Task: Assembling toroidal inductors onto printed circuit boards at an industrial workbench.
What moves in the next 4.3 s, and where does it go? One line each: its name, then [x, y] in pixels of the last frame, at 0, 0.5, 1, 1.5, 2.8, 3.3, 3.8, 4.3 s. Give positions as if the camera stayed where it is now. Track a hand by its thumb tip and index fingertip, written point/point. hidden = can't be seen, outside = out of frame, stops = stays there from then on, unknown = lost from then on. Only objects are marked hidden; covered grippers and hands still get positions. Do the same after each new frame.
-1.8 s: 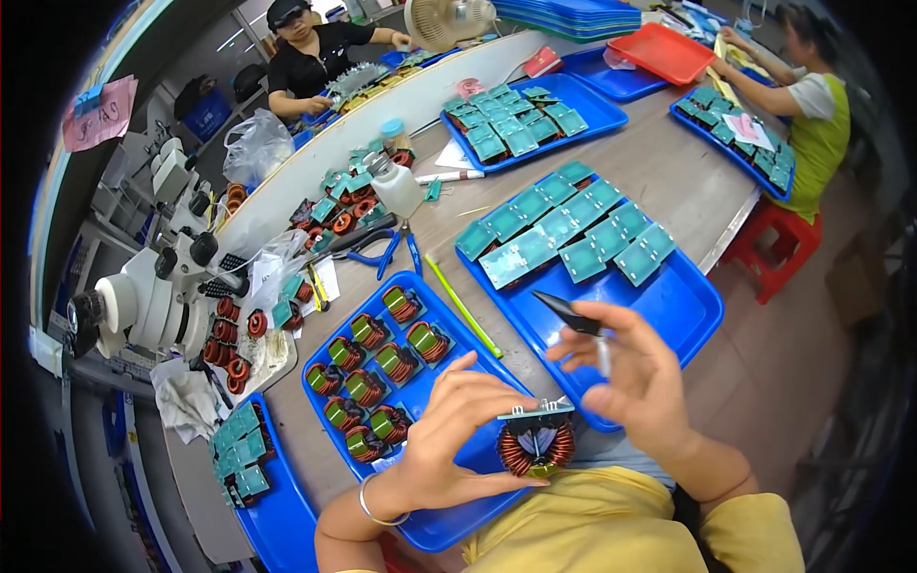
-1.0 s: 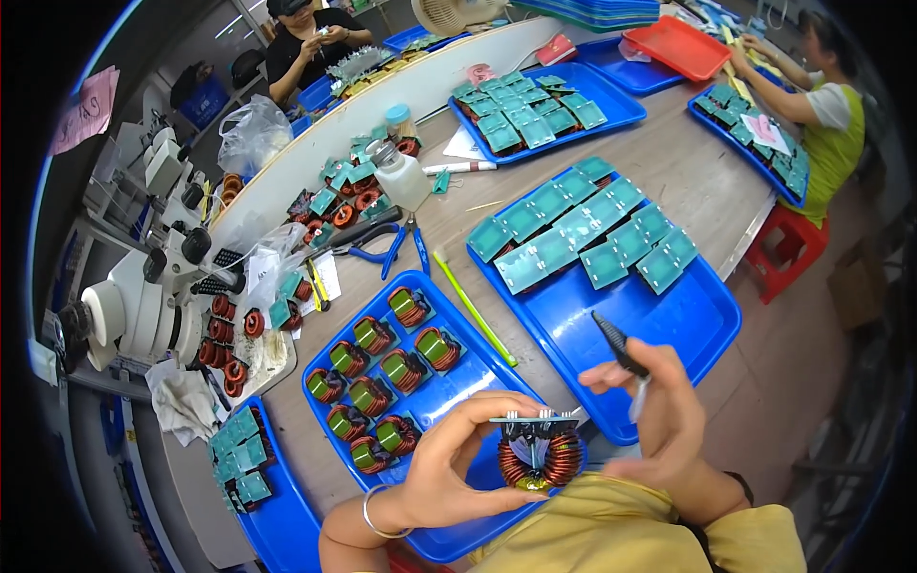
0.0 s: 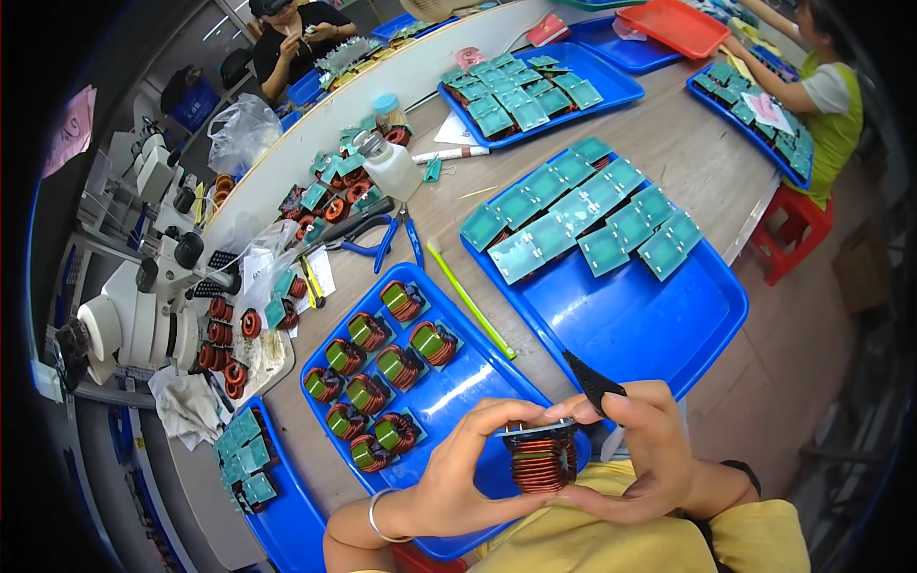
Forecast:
copper toroidal inductor on green board: [542, 456] [534, 456] [534, 457] [504, 428] [524, 460] [538, 464] [530, 455] [539, 454]
black pointed tool: [593, 382] [600, 375] [601, 387] [581, 443] [615, 385] [629, 392] [636, 382] [596, 378]
left hand: [553, 499]/[536, 409] [545, 509]/[530, 414] [543, 492]/[531, 421] [524, 458]/[526, 425] [541, 507]/[513, 420] [541, 507]/[534, 414] [542, 498]/[526, 395] [541, 503]/[534, 420]
right hand: [559, 491]/[597, 393] [566, 490]/[602, 388] [562, 486]/[599, 397] [553, 516]/[568, 465] [556, 490]/[612, 390] [556, 492]/[629, 396] [560, 488]/[631, 396] [562, 485]/[597, 391]

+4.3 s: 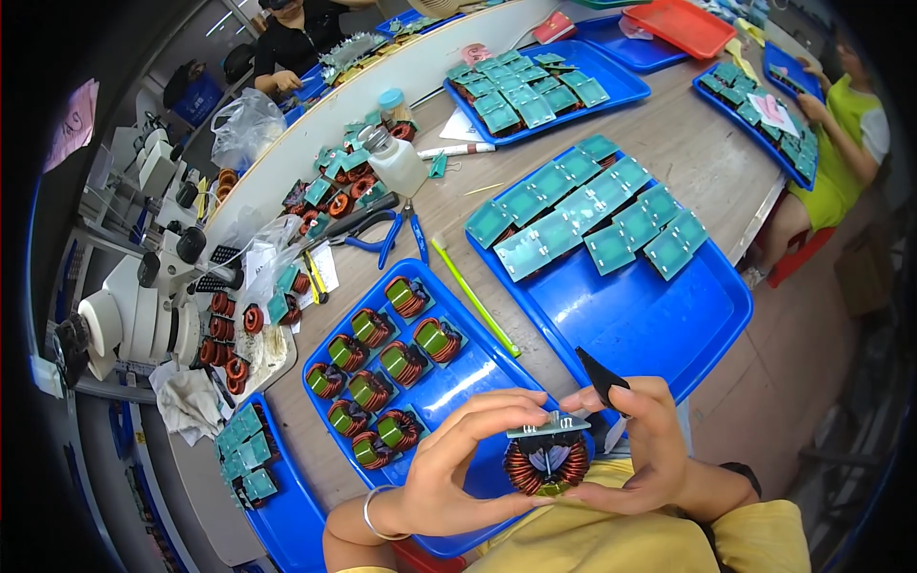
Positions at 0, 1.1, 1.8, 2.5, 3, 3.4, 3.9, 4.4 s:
copper toroidal inductor on green board: [546, 454] [562, 448] [524, 441] [470, 477] [278, 485] [276, 480] stops
copper toroidal inductor on green board: [668, 255] [668, 255] [668, 255] [668, 255] [660, 268] [653, 294] [592, 454] [533, 497]
black pointed tool: [602, 377] [642, 388] [583, 427] hidden hidden hidden [613, 291] [583, 337]
left hand: [545, 502]/[540, 419] [545, 491]/[546, 404] [541, 478]/[535, 392] [463, 522]/[438, 423] [301, 496]/[265, 468] [285, 497]/[264, 470] [496, 507]/[489, 459] [568, 502]/[547, 436]
right hand: [566, 485]/[603, 391] [558, 492]/[631, 409] [549, 501]/[570, 464] [661, 278]/[659, 223] [689, 271]/[659, 230] [662, 307]/[657, 239] [628, 446]/[621, 283] [584, 490]/[596, 325]

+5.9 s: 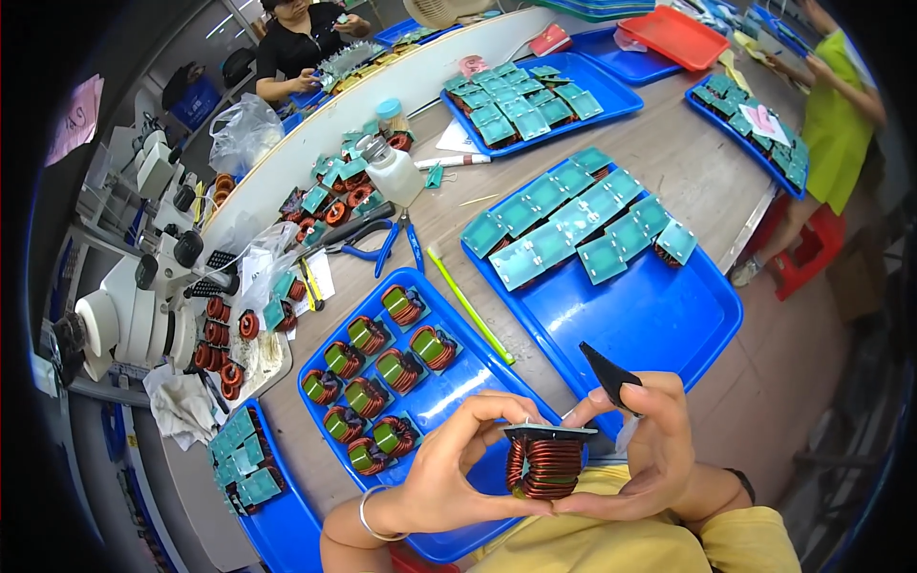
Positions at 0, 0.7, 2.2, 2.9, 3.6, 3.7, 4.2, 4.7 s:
copper toroidal inductor on green board: [546, 461] [538, 451] [545, 450] [567, 453] [550, 451] [549, 453] [560, 449] [569, 451]
black pointed tool: [610, 377] [597, 399] [598, 374] [643, 393] [602, 391] [609, 379] [635, 384] [650, 383]
left hand: [549, 514]/[528, 419] [545, 477]/[535, 399] [539, 499]/[530, 408] [542, 497]/[543, 406] [539, 489]/[548, 415] [533, 488]/[545, 415] [520, 471]/[546, 402] [527, 467]/[547, 405]
right hand: [551, 507]/[618, 384] [543, 488]/[605, 416] [559, 487]/[601, 384] [564, 497]/[634, 416] [541, 500]/[609, 406] [548, 498]/[618, 394] [566, 477]/[644, 393] [566, 490]/[647, 401]

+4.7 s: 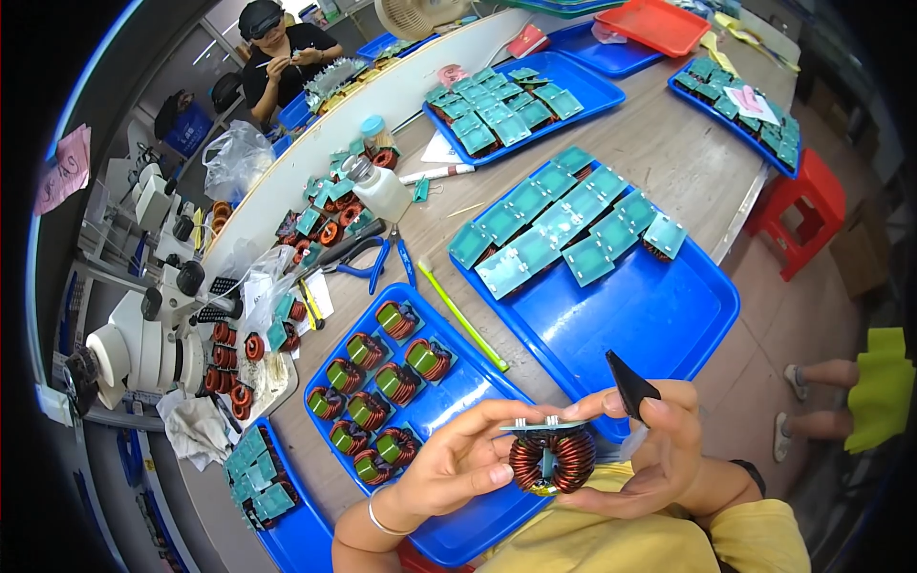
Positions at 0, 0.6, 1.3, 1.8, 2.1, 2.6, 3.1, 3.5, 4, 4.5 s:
copper toroidal inductor on green board: [552, 457] [555, 471] [287, 500] [270, 552] [268, 541] stops
copper toroidal inductor on green board: [663, 236] [663, 236] [663, 236] [668, 238] [664, 242] [602, 343] [575, 489] [544, 479] [543, 458] [551, 463]
black pointed tool: [632, 387] [605, 385] [688, 194] [694, 189] [692, 192] [650, 253] [566, 353] [610, 372] [608, 400] [619, 377]
left hand: [514, 473]/[534, 411] [520, 474]/[557, 414] [301, 513]/[275, 469] [284, 554]/[258, 544] [283, 544]/[254, 537] [271, 503]/[233, 484] [561, 499]/[564, 439] [549, 514]/[522, 433] [532, 480]/[532, 421] [464, 446]/[506, 398]
right hand: [555, 493]/[624, 407] [565, 515]/[612, 400] [681, 239]/[688, 190] [684, 233]/[694, 186] [680, 232]/[693, 187] [628, 336]/[651, 232] [601, 477]/[570, 335] [580, 522]/[622, 369] [557, 482]/[611, 418] [564, 490]/[623, 394]

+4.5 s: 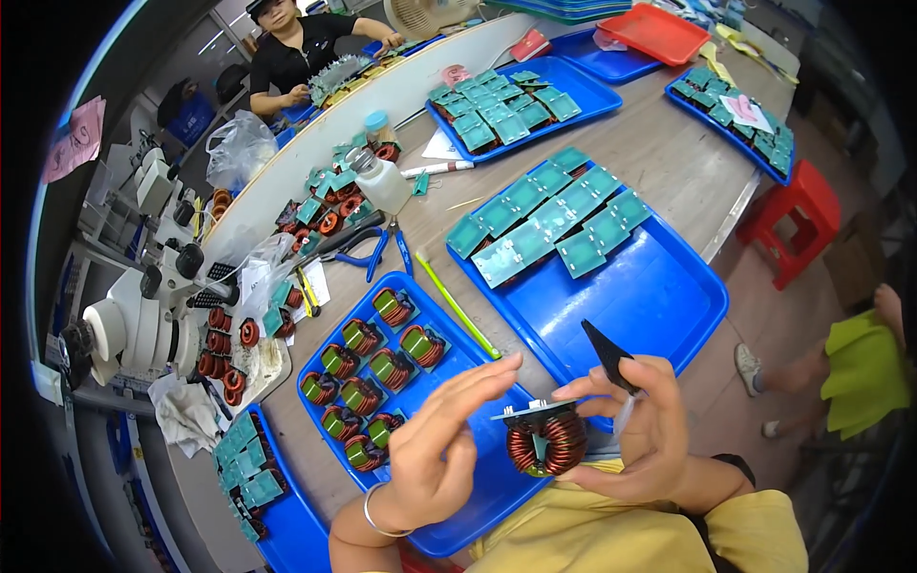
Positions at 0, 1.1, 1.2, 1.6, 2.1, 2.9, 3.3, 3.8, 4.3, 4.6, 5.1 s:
copper toroidal inductor on green board: [545, 437] [546, 448] [549, 448] [527, 438] [530, 441] [549, 437] [507, 427] [206, 413] [208, 426] [249, 389] [294, 385]
black pointed tool: [610, 357] [612, 371] [615, 368] [625, 343] [582, 360] [608, 373] [609, 334] [558, 327] [563, 321] stops
thin wooden stick: [463, 203] [463, 203] [463, 203] [463, 203] [463, 203] [463, 203] [463, 203] [463, 203] [463, 203] [462, 225] [462, 292]
left hand: [457, 425]/[501, 376] [562, 493]/[547, 403] [555, 496]/[547, 404] [536, 487]/[521, 390] [542, 489]/[524, 395] [537, 484]/[521, 410] [523, 478]/[469, 395] [209, 470]/[146, 399] [204, 476]/[149, 414] [307, 431]/[216, 357] [366, 426]/[285, 334]
right hand: [556, 473]/[614, 368] [556, 485]/[609, 380] [554, 484]/[611, 380] [568, 485]/[633, 346] [556, 479]/[590, 365] [566, 460]/[613, 374] [578, 445]/[618, 345] [577, 341]/[572, 328] [559, 288]/[555, 271] [463, 193]/[466, 190] [445, 182]/[437, 174]

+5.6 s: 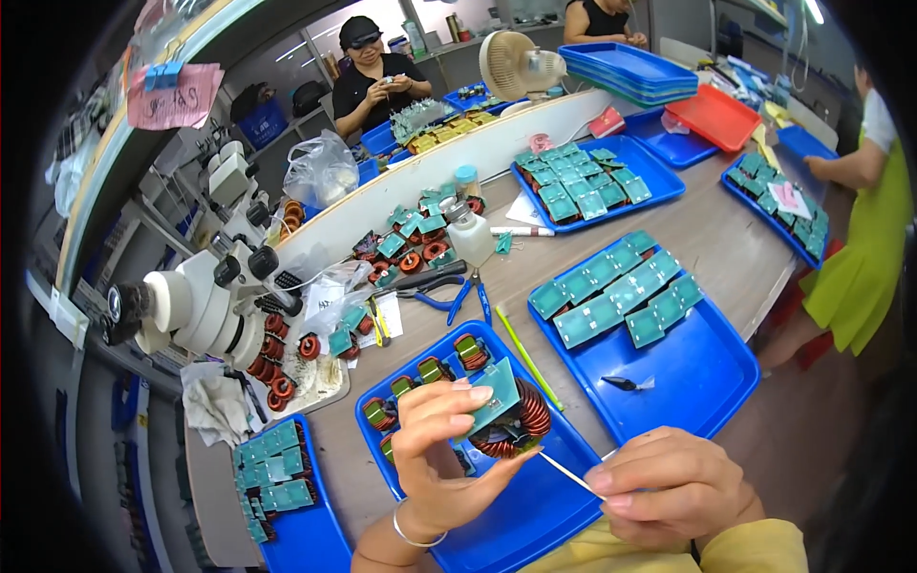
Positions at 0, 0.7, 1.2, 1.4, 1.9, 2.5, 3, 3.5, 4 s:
copper toroidal inductor on green board: [507, 410] [507, 438] [512, 434] [525, 433] [537, 429] [542, 422] [560, 461] [567, 472] [569, 463]
thin wooden stick: [570, 474] [531, 476] [540, 470] [551, 489] [554, 454] [581, 431] [578, 459] [586, 448] [583, 481]
left hand: [542, 449]/[462, 420] [540, 460]/[475, 485] [545, 451]/[483, 473] [552, 459]/[489, 449] [553, 457]/[513, 428] [552, 446]/[527, 407] [542, 503]/[542, 396] [551, 524]/[573, 416] [569, 508]/[578, 432]
right hand: [595, 504]/[610, 507] [559, 515]/[566, 506] [567, 515]/[581, 513] [593, 517]/[618, 516] [589, 485]/[610, 477] [609, 466]/[626, 461] [620, 459]/[641, 456] [637, 447]/[660, 449] [614, 486]/[624, 491]

